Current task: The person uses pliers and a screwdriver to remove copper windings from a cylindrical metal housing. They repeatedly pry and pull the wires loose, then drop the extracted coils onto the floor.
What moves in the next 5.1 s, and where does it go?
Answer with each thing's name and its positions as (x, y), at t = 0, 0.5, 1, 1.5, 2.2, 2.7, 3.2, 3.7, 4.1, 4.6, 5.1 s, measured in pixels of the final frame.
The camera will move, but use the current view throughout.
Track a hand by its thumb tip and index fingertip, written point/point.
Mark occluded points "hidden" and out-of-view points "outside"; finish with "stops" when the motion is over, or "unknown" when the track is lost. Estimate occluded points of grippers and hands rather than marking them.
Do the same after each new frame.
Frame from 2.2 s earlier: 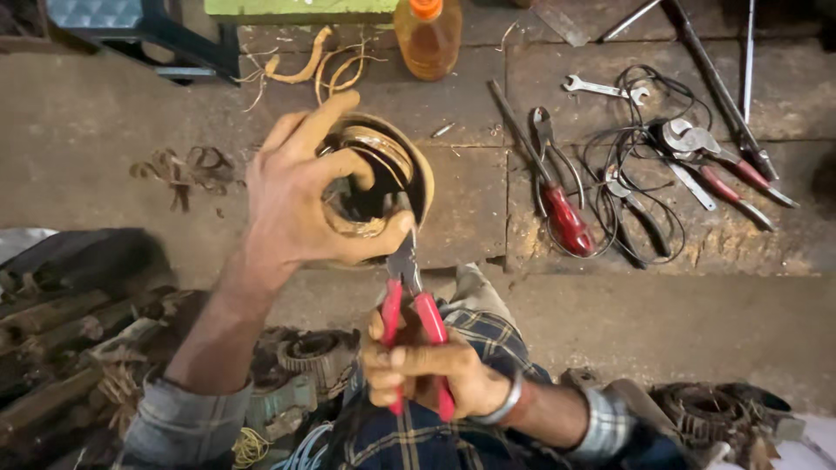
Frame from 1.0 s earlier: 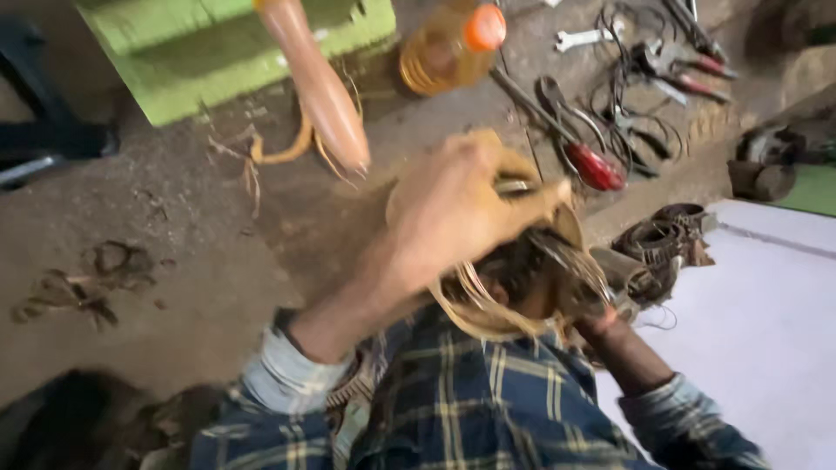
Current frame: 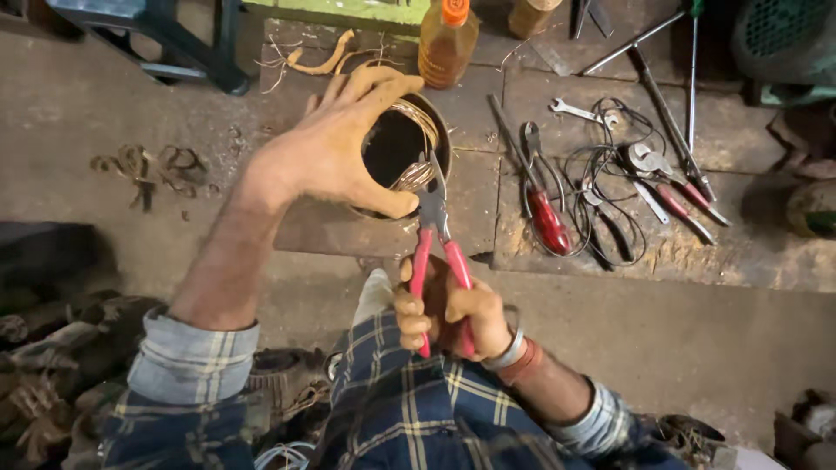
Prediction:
red-handled pliers: (435, 238) (438, 237) (425, 229) (439, 232) (501, 173) (555, 275) (573, 292) (523, 247) (529, 240) (490, 263) (437, 236)
cylindrical metal housing: (396, 154) (395, 154) (393, 155) (387, 154) (377, 154) (379, 155) (374, 146) (374, 151) (344, 113) (425, 150) (424, 155)
copper wire coil with frayed ends: (415, 175) (402, 203) (411, 163) (399, 177) (419, 115) (386, 175) (340, 154) (328, 163) (319, 169) (385, 184) (435, 180)
copper wire coil: (419, 120) (426, 127) (433, 128) (410, 112) (413, 117) (415, 121) (416, 169) hidden hidden hidden hidden
left hand: (401, 210)/(415, 86) (391, 244)/(415, 87) (405, 194)/(415, 102) (407, 259)/(390, 149) (442, 139)/(407, 103) (396, 183)/(309, 147) (347, 156)/(354, 87) (444, 113)/(378, 23) (421, 123)/(386, 79) (450, 186)/(461, 144) (465, 144)/(434, 148)
right hand: (447, 319)/(397, 270) (435, 283)/(414, 266) (427, 321)/(389, 265) (440, 305)/(398, 271) (526, 241)/(469, 195) (570, 315)/(538, 283) (560, 336)/(552, 289) (507, 300)/(501, 246) (515, 293)/(509, 237) (501, 349)/(456, 259) (439, 315)/(398, 245)

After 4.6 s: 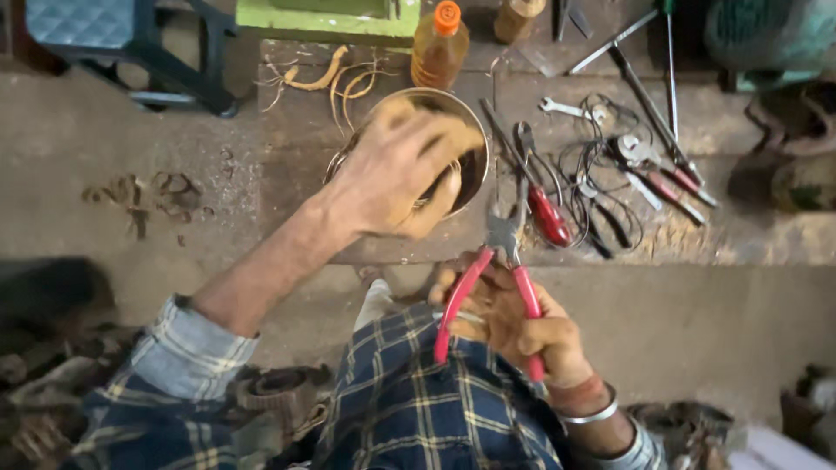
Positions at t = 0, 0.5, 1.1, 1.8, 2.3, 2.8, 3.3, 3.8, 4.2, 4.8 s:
red-handled pliers: (498, 258) (444, 237) (462, 237) (529, 407) (502, 296) (494, 291) (491, 262) (500, 315) (469, 265) (427, 251)
cylindrical metal housing: (427, 154) (426, 159) (423, 177) (453, 232) (447, 216) (448, 192) (440, 165) (458, 201) (445, 175) (417, 157)
copper wire coil with frayed ends: (392, 189) (439, 182) (413, 179) (415, 217) (417, 239) (426, 249) (444, 217) (490, 277) (441, 219) (410, 169)
left hand: (454, 187)/(462, 146) (466, 145)/(436, 152) (431, 223)/(468, 132) (474, 345)/(474, 282) (495, 175)/(484, 164) (508, 135)/(500, 152) (417, 242)/(497, 124) (432, 258)/(496, 130) (406, 218)/(482, 141) (456, 184)/(438, 102)
right hand: (516, 340)/(464, 257) (454, 312)/(407, 248) (444, 300)/(443, 298) (492, 435)/(500, 414) (482, 358)/(495, 366) (448, 330)/(452, 316) (485, 316)/(494, 324) (476, 304)/(485, 278) (460, 328)/(456, 287) (430, 336)/(407, 242)

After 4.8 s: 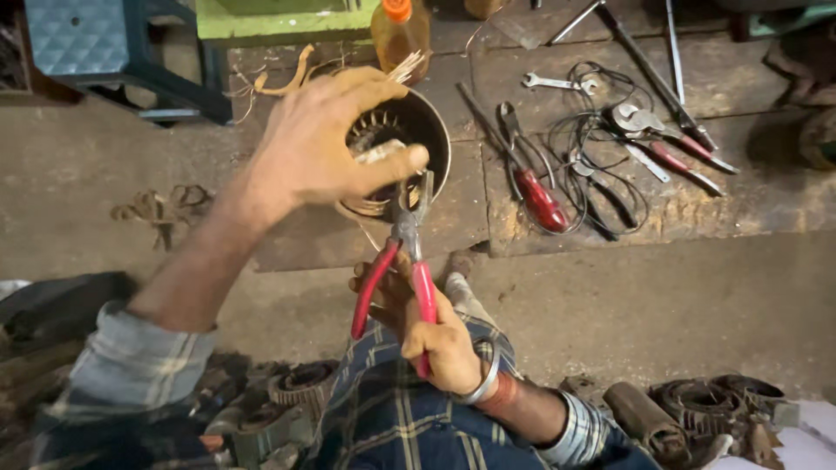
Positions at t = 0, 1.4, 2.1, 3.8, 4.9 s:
red-handled pliers: (404, 252) (435, 246) (412, 242) (365, 286) (495, 229)
cylindrical metal housing: (388, 154) (414, 154) (391, 151) (420, 150) (376, 160)
copper wire coil with frayed ends: (376, 170) (424, 196) (377, 213) hidden (111, 162)
copper wire coil: hidden hidden hidden (429, 198) (349, 200)
left hand: (422, 182)/(400, 94) (387, 216)/(416, 140) (378, 219)/(385, 159) (120, 190)/(77, 179) (381, 214)/(364, 97)
right hand: (410, 340)/(385, 243) (436, 305)/(431, 259) (408, 298)/(389, 277) (406, 338)/(381, 290) (506, 262)/(513, 218)

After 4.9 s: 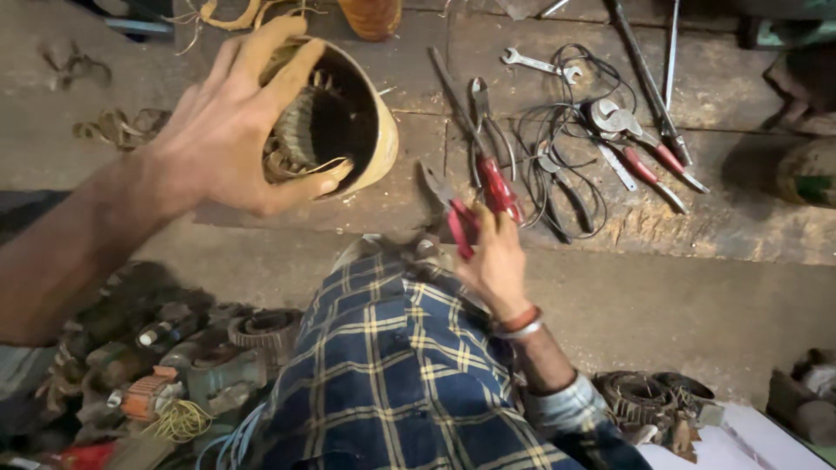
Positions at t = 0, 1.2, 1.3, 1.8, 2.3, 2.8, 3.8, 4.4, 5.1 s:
red-handled pliers: (453, 211) (426, 212) stops
cylindrical metal housing: (324, 123) (396, 136) (399, 134) (386, 130) (386, 142) (388, 124) (377, 117) (354, 122) (372, 131)
red-handled screwdriver: (485, 159) (335, 362) (320, 345) (346, 337) (233, 208) (489, 320) (446, 231) (468, 280) (556, 143)
copper wire coil: (290, 163) (411, 196) (416, 194) (407, 181) (324, 162) (386, 156) hidden (361, 134) (370, 138)
left hand: (320, 185)/(310, 50) (378, 223)/(368, 176) (382, 225)/(372, 176) (362, 235)/(361, 162) (415, 75)/(429, 74) (408, 134)/(418, 25) (415, 82)/(398, 49) (353, 163)/(386, 41) (362, 159)/(400, 53)
right hand: (463, 246)/(476, 202) outside outside outside/(367, 440) (392, 425)/(358, 314) outside/(635, 410) (624, 411)/(591, 289) (592, 450)/(545, 369) (769, 68)/(753, 106)

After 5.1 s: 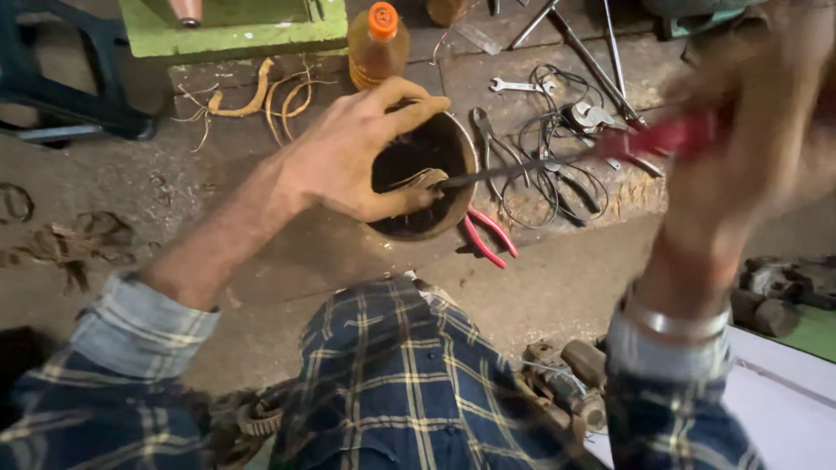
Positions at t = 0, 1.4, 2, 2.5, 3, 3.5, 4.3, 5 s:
cylindrical metal housing: (414, 175) (417, 167) (416, 168) (403, 168) (399, 158) (403, 166) (417, 177) (409, 169)
red-handled screwdriver: (614, 146) (479, 249) (535, 280) (599, 295) (597, 315) (544, 291) (504, 287) (575, 287)
copper wire coil: (422, 181) (423, 186) (428, 184) (416, 209) (424, 184) (417, 181) (409, 244) (418, 177)
left hand: (425, 201)/(439, 104) (441, 160)/(447, 100) (438, 192)/(450, 103) (398, 197)/(418, 137) (401, 187)/(403, 130) (393, 195)/(372, 141) (402, 143)/(437, 105) (436, 195)/(426, 107)
right hand: (768, 62)/(758, 88) (561, 220)/(579, 231) (647, 323)/(641, 326) (619, 323)/(602, 343) (618, 320)/(602, 342) (597, 349)/(583, 326) (492, 317)/(503, 305) (559, 298)/(567, 296)

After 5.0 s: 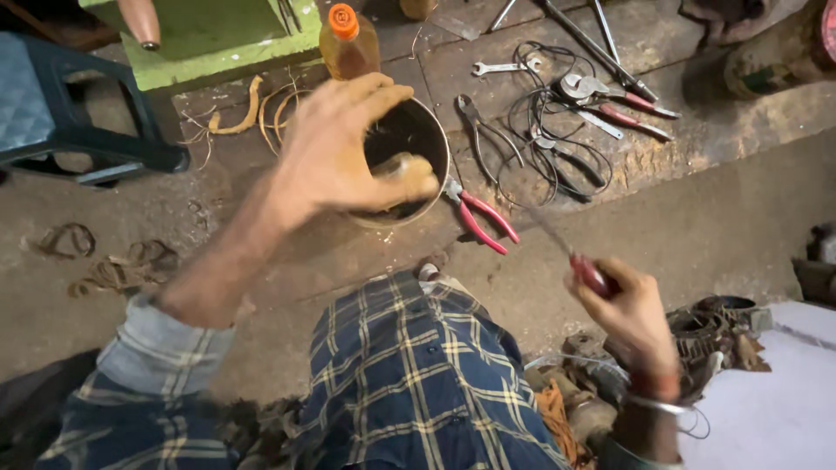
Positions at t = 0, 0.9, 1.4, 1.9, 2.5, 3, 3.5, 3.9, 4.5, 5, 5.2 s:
red-handled pliers: (473, 209) (479, 231) (423, 245) (424, 215) (458, 203) (454, 218) (456, 254) (431, 240) (405, 233) (397, 231) (413, 234)
cylindrical metal housing: (389, 161) (383, 153) (383, 157) (380, 161) (392, 174) (401, 174) (395, 168) (392, 156) stops
red-handled screwdriver: (577, 264) (519, 143) stops
copper wire coil: (398, 167) (396, 163) (404, 164) (394, 175) (415, 201) (439, 219) (439, 239) (421, 183) (409, 162) (413, 171) (417, 177)
left hand: (417, 183)/(399, 98) (426, 165)/(392, 174) (404, 168)/(404, 169) (413, 181)/(389, 177) (435, 199)/(412, 202) (450, 215)/(416, 220) (445, 231)/(405, 223) (438, 184)/(398, 191) (428, 165)/(405, 166) (427, 176)/(398, 178) (432, 189)/(392, 189)
right hand: (571, 279)/(581, 276) (492, 261)/(482, 254) (519, 329)/(440, 281) (494, 310)/(426, 263) (501, 302)/(514, 307) (483, 305)/(492, 272) (455, 290)/(470, 268) (447, 314)/(443, 255) (425, 325)/(394, 233) (430, 325)/(374, 251) (430, 297)/(401, 281)

